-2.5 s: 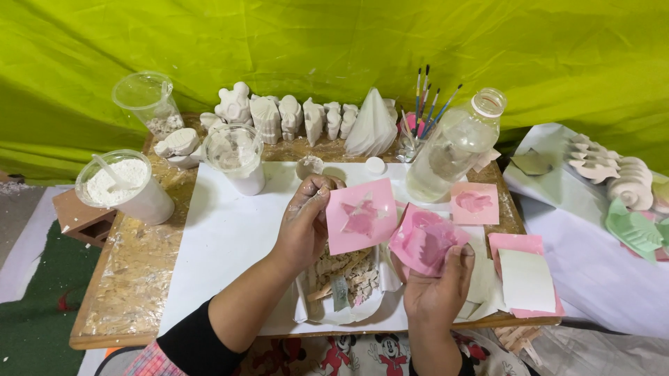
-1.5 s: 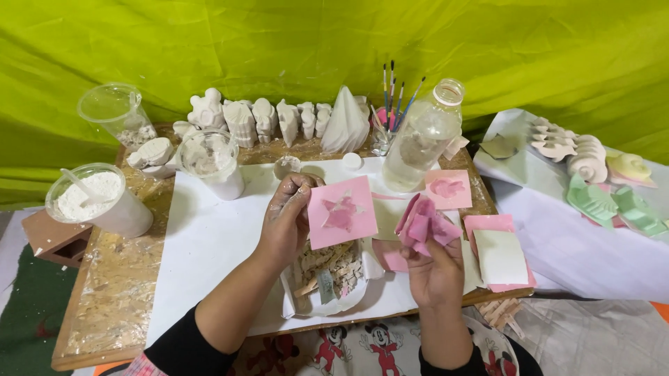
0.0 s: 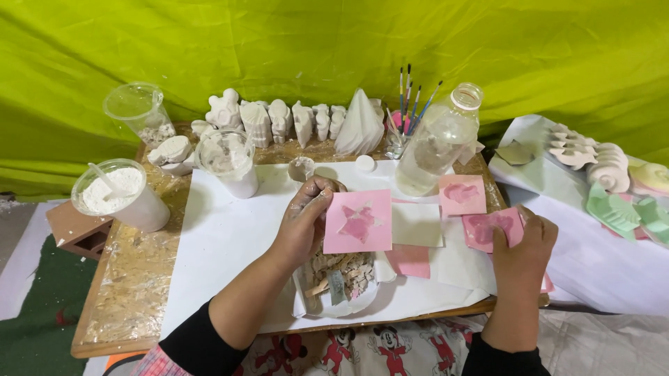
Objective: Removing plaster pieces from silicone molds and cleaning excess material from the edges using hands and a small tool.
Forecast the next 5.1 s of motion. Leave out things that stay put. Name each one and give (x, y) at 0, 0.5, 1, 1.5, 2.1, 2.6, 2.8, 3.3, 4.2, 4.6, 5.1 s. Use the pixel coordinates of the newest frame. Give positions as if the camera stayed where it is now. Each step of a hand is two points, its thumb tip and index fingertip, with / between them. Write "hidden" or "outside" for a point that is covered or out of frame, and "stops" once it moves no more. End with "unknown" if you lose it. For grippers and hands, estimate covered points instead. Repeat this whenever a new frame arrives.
darker pink silicone mold: (491, 230) (500, 241) stops
stack of pink and white paper sheets: (546, 282) (546, 282) (536, 274) (578, 264) (415, 237) (409, 232) (407, 231) (411, 222) stops
off-white paper sheet: (462, 265) (462, 265) (462, 265) (462, 265) (462, 265) (462, 265) (462, 265) (455, 220) (419, 255) (427, 257) (416, 239)
right hand: (500, 230)/(524, 209) (523, 260)/(560, 251) (546, 270)/(564, 254) (598, 270)/(621, 275) (430, 243)/(442, 251) (400, 243)/(421, 244) (396, 248)/(420, 237) (447, 241)/(455, 236) (441, 242)/(449, 220) (445, 267)/(455, 235) (407, 275)/(393, 270)

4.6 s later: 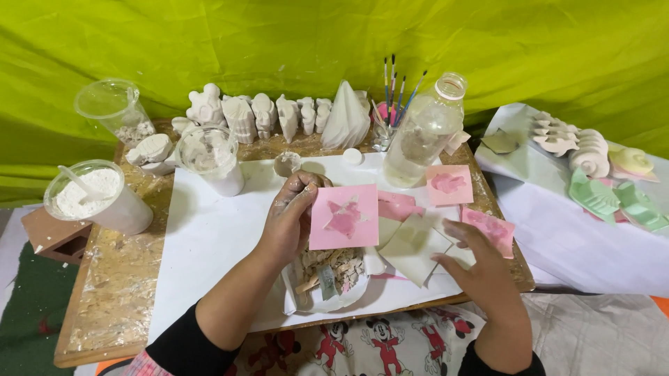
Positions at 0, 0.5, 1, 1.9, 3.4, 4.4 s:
light pink star silicone mold: (344, 216) (342, 216) (341, 214) (343, 217) (344, 216) (322, 193)
pink-faced plaster star: (342, 217) (340, 217) (339, 215) (342, 218) (343, 217) (321, 195)
stack of pink and white paper sheets: (395, 215) (395, 215) (395, 215) (395, 215) (494, 247) (477, 246)
off-white paper sheet: (416, 249) (405, 231) (403, 237) (403, 237) (497, 238) (481, 247)
white paper sheet: (445, 231) (445, 231) (449, 253) (492, 270) hidden hidden
left hand: (315, 188)/(313, 193) (313, 186)/(311, 191) (310, 186)/(309, 191) (313, 188)/(312, 194) (314, 187)/(313, 192) (281, 175)/(284, 180)
right hand: (434, 257)/(443, 225) (397, 267)/(383, 263) (442, 278)/(445, 243) (532, 277)/(534, 269) (526, 253)/(524, 232) (348, 178)/(350, 187)

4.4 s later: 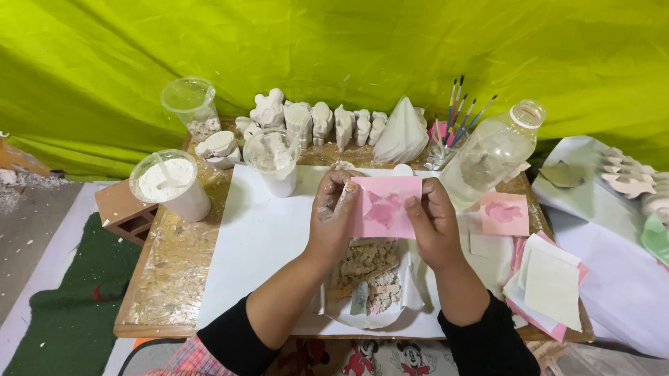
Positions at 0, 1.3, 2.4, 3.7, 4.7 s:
light pink star silicone mold: (385, 207) (386, 207) (388, 201) (417, 189) (415, 185)
pink-faced plaster star: (383, 209) (383, 208) (378, 211) (385, 212) (385, 223)
left hand: (347, 184)/(348, 189) (356, 178)/(362, 189) (361, 178)/(370, 187) (394, 209)/(390, 196) (385, 201)/(393, 195)
right hand: (412, 196)/(412, 205) (415, 194)/(416, 204) (416, 193)/(419, 205) (450, 189)/(439, 189) (440, 171)/(423, 176)

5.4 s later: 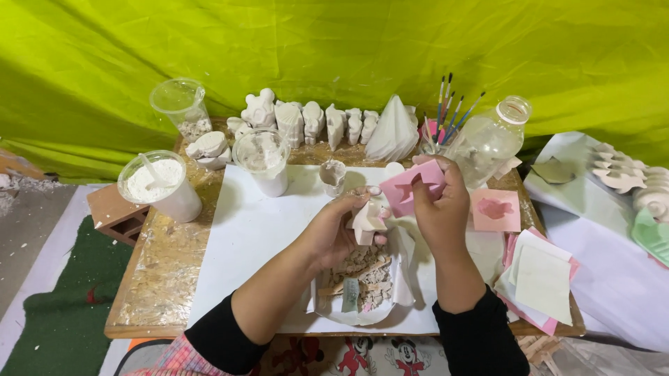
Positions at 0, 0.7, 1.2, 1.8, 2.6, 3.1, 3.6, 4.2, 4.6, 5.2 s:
light pink star silicone mold: (412, 186) (399, 207) (405, 212) stops
pink-faced plaster star: (368, 221) (365, 199) (371, 202) (367, 201) (358, 195) (367, 201) (370, 197) (338, 187) (340, 188) (347, 186)
small gray scraper blade: (350, 295) (350, 295) (350, 295) (350, 295) (350, 295) (350, 295) (350, 295) (350, 295) (346, 295) (388, 191)
left hand: (369, 200)/(379, 195) (368, 206)/(371, 198) (365, 193)/(384, 196) (370, 202)/(380, 199) (343, 185)/(370, 188) (363, 199)/(377, 194) (365, 200)/(377, 193) (316, 183)/(349, 173) (318, 181)/(351, 175) (324, 179)/(360, 177)
right hand: (418, 184)/(423, 168) (413, 209)/(406, 193) (398, 188)/(396, 170) (382, 201)/(382, 197) (369, 226)/(372, 225) (378, 201)/(378, 191) (381, 198)/(381, 199) (363, 256)/(350, 249) (356, 289)/(346, 282) (394, 213)/(402, 216)

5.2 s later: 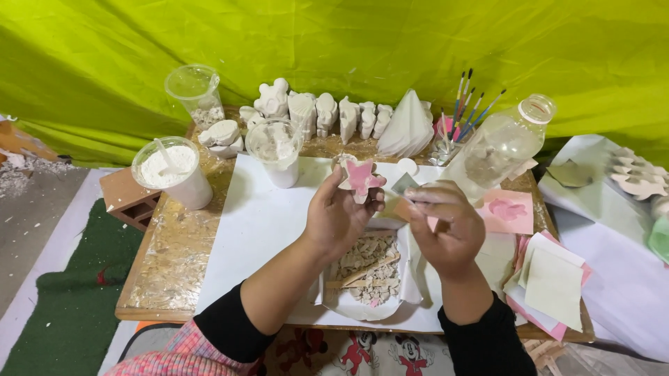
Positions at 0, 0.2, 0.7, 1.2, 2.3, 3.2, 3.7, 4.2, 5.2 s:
pink-faced plaster star: (361, 179) (366, 178) (374, 192) (370, 189) (377, 193) stops
small gray scraper blade: (403, 186) (371, 197) (390, 181) (387, 187) (408, 182) (392, 183) (387, 192) (389, 191) (394, 190)
left hand: (338, 170)/(373, 171) (345, 175)/(385, 176) (362, 174)/(383, 186) (357, 175)/(383, 185) (362, 180)/(387, 191) (363, 178)/(385, 175) (365, 183)/(395, 180) (364, 182)/(394, 189) (364, 177)/(393, 192)
right hand: (409, 209)/(416, 212) (373, 218)/(376, 220) (398, 191)/(405, 207) (393, 203)/(399, 213) (421, 185)/(431, 196) (392, 193)/(393, 193) (383, 203)/(381, 200) (390, 197)/(383, 201) (391, 196)/(388, 196)

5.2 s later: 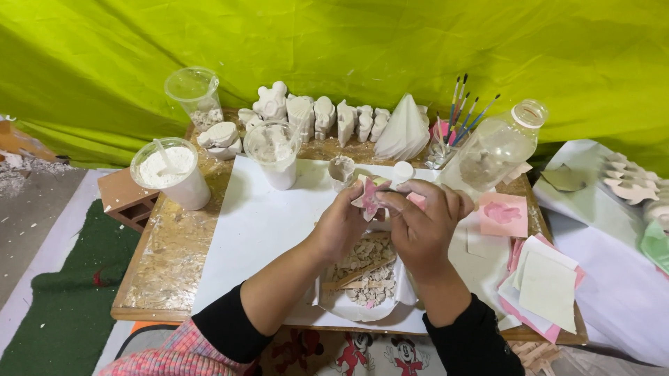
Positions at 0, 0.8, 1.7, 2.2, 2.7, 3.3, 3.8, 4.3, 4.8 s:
small gray scraper blade: (389, 190) (390, 187) (386, 192) (377, 197) (388, 189) (389, 191) (387, 190) (384, 192) (389, 191)
left hand: (360, 178)/(388, 193) (360, 178)/(388, 188) (354, 180)/(375, 184) (360, 188)/(387, 190) (365, 186)/(386, 201) (367, 189)/(388, 195) (368, 189)/(385, 192) (363, 179)/(384, 187) (369, 189)/(391, 193)
right hand: (387, 197)/(384, 197) (384, 196)/(384, 198) (379, 205)/(378, 205) (371, 210)/(369, 209) (379, 201)/(382, 197) (377, 201)/(379, 201) (378, 199)/(380, 199) (374, 201)/(376, 203) (381, 197)/(381, 199)

